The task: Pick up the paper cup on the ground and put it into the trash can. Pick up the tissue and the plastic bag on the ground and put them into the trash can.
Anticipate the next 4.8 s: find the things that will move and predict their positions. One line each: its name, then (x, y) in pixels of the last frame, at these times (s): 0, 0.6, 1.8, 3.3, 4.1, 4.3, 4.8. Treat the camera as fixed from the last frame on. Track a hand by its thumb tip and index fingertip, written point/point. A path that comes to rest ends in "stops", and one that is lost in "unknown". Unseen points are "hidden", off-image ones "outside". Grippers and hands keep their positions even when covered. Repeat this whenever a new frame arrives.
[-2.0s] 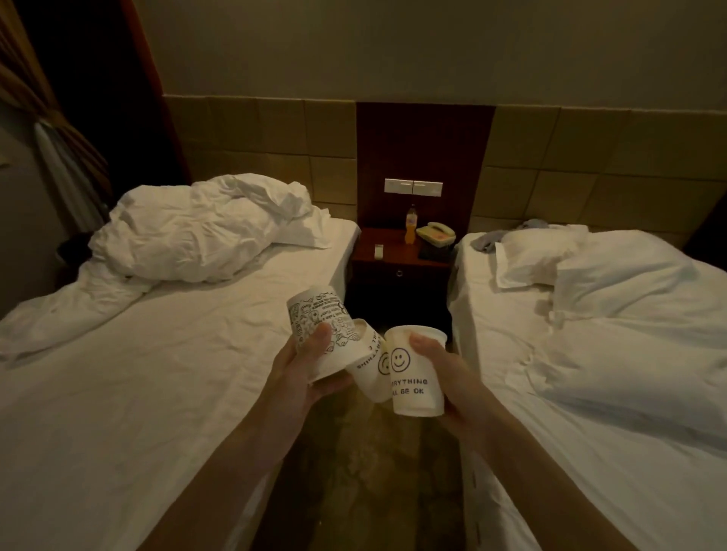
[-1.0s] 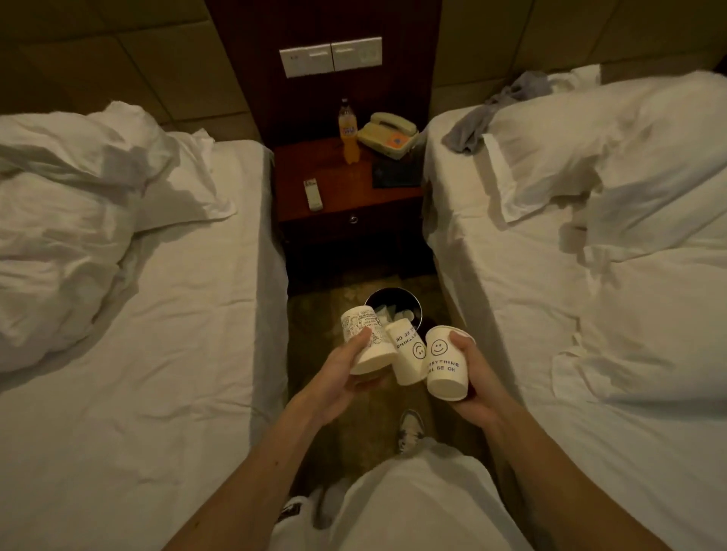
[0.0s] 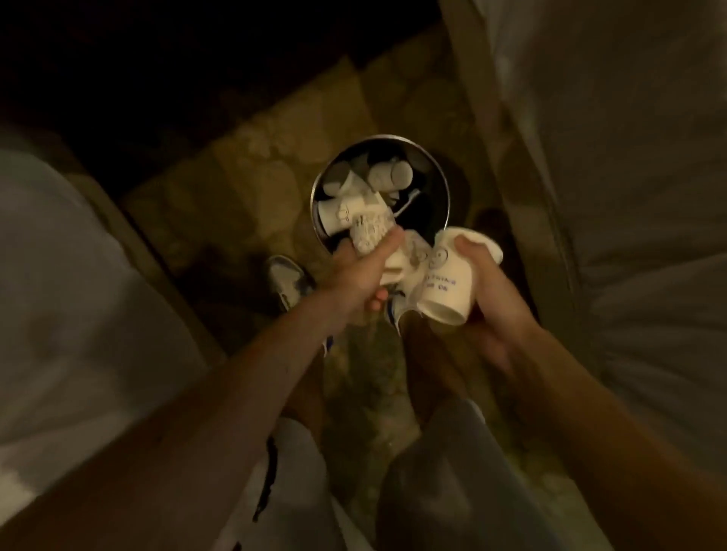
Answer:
doodle-patterned paper cup: (376, 239) (357, 187) hidden hidden hidden hidden hidden
smiley paper cup: (412, 259) (373, 244) hidden hidden hidden hidden hidden
smiley paper cup: (453, 276) (409, 198) hidden hidden hidden hidden hidden
left hand: (398, 228)/(385, 247) (369, 193)/(334, 192) unknown
right hand: (448, 249)/(436, 261) (407, 175)/(411, 197) unknown

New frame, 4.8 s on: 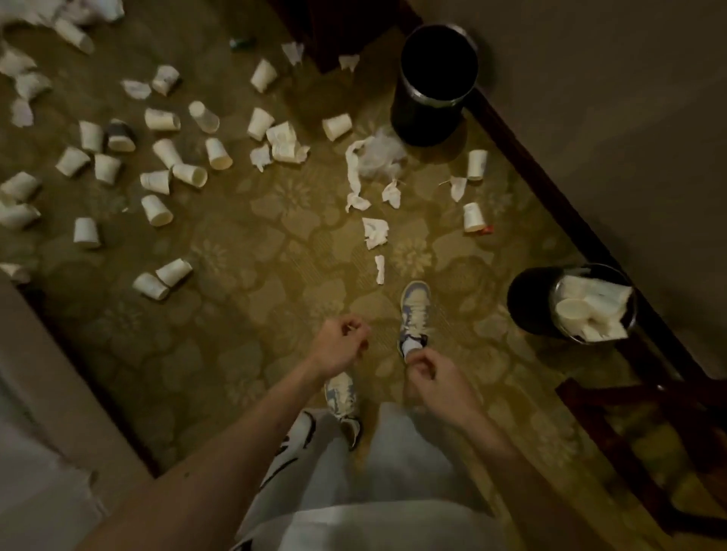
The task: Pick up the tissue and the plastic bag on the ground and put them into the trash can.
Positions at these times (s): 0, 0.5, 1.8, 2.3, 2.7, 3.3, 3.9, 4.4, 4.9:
small tissue strip: (379, 269) (379, 269) (356, 245) hidden hidden hidden hidden hidden hidden
crumpled white tissue: (375, 232) (375, 232) (371, 231) (365, 238) (352, 234) (345, 232) (358, 229) (334, 220) (331, 215)
long twisted tissue: (353, 176) (353, 176) (353, 176) (353, 176) (353, 176) (355, 185) (354, 200) (350, 211) hidden
clear plastic bag: (382, 157) (382, 157) (382, 157) (382, 157) (382, 157) (382, 157) (382, 157) (362, 174) (356, 222)
left hand: (366, 327)/(369, 338) (382, 275)/(382, 277) (350, 235)/(359, 238) (345, 231)/(351, 224) (342, 217)/(351, 223) (335, 211)/(346, 219) (352, 206)/(358, 215) (344, 209)/(344, 220) (339, 205)/(334, 206)
right hand: (410, 369)/(404, 361) (401, 289)/(396, 289) (366, 239)/(363, 233) (359, 237)/(362, 235) (354, 220)/(349, 221) (351, 209)/(352, 206) (350, 226)/(350, 228) (360, 202)/(359, 168) (345, 211)/(342, 214)

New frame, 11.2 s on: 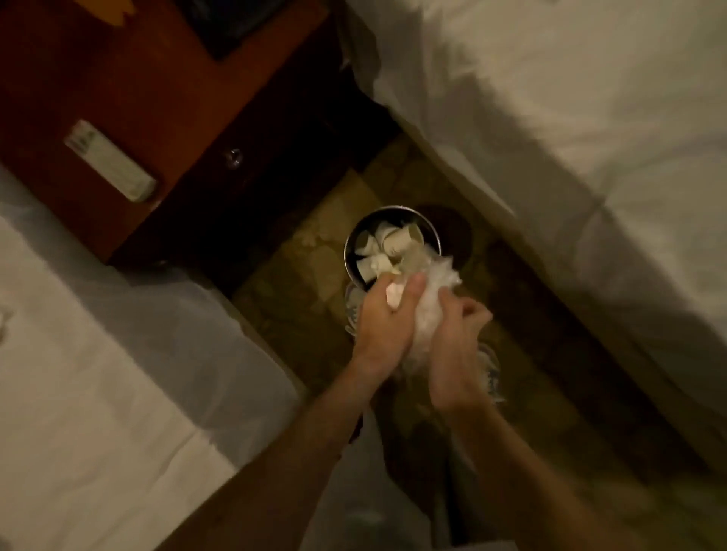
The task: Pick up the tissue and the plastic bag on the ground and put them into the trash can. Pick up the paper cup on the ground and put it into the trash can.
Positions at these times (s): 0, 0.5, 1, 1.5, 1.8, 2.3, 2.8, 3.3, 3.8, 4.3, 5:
crumpled white tissue: (394, 295) (377, 283) (368, 277) (368, 277) (368, 277) hidden hidden hidden hidden hidden hidden
clear plastic bag: (429, 301) (392, 259) (397, 260) (404, 275) (404, 275) hidden hidden hidden hidden hidden hidden
left hand: (417, 277)/(417, 289) (379, 236)/(370, 244) (394, 233)/(385, 225) (598, 383)/(535, 361) unknown
right hand: (438, 285)/(447, 284) (397, 265)/(399, 260) (411, 262)/(414, 252) (659, 492)/(679, 474) unknown

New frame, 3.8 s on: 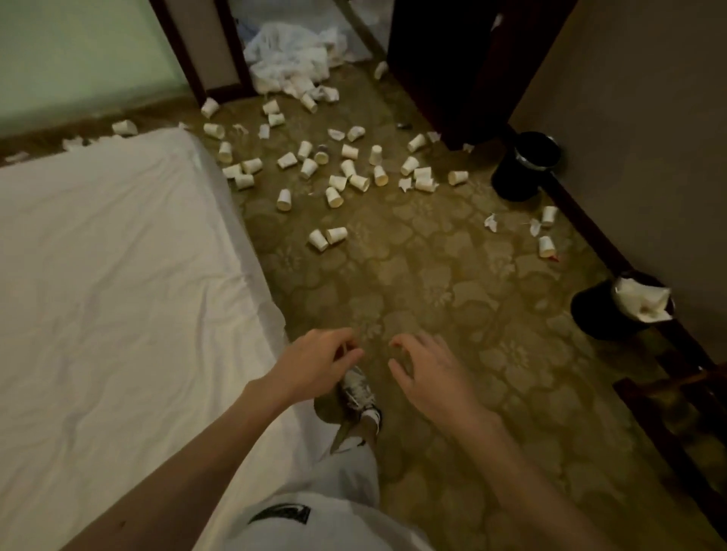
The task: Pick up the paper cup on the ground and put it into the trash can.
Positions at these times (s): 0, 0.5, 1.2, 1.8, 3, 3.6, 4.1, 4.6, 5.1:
smiley paper cup: (318, 240) (318, 240) (318, 240) (319, 241) (301, 217) (308, 223) (316, 214) (271, 147) (235, 23)
white paper cup with small print: (336, 235) (336, 235) (336, 235) (336, 235) (304, 202) (303, 210) (317, 199) (294, 134) (267, 3)
paper cup with cartoon drawing: (334, 198) (334, 198) (334, 198) (334, 198) (334, 198) (334, 198) (333, 198) (315, 130) (309, 23)
left hand: (364, 350)/(354, 358) (354, 219)/(351, 227) (328, 183)/(322, 182) (318, 231)/(311, 228) (296, 187)/(297, 194) (292, 200)/(297, 206) (309, 187)/(311, 196) (291, 120)/(288, 127) outside
right hand: (390, 356)/(389, 339) (383, 236)/(382, 234) (348, 186)/(342, 181) (336, 233)/(343, 228) (300, 185)/(305, 201) (329, 191)/(326, 196) (333, 192)/(334, 190) (314, 122)/(314, 116) (305, 8)/(302, 3)

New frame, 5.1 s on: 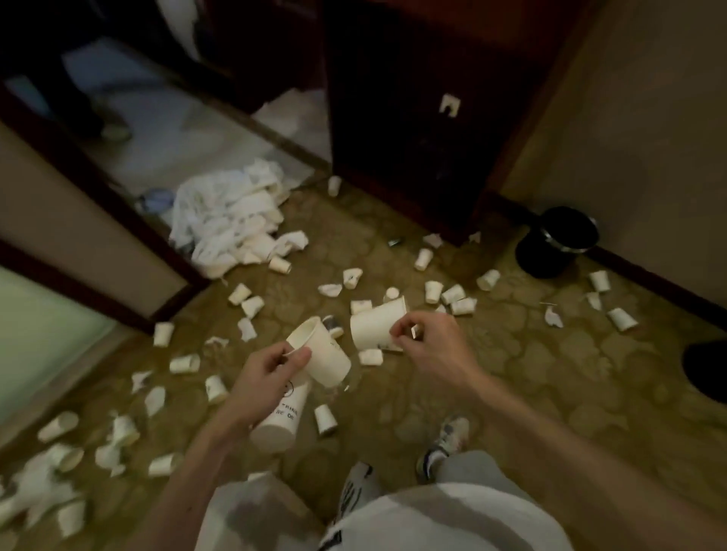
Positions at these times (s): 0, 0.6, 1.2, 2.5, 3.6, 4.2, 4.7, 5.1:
smiley paper cup: (282, 414) outside hidden hidden hidden hidden hidden hidden
white paper cup with small print: (321, 353) outside hidden hidden hidden hidden hidden hidden
paper cup with cartoon drawing: (379, 325) outside hidden hidden hidden hidden hidden hidden
left hand: (309, 352)/(305, 373) outside unknown
right hand: (395, 339)/(387, 335) outside unknown

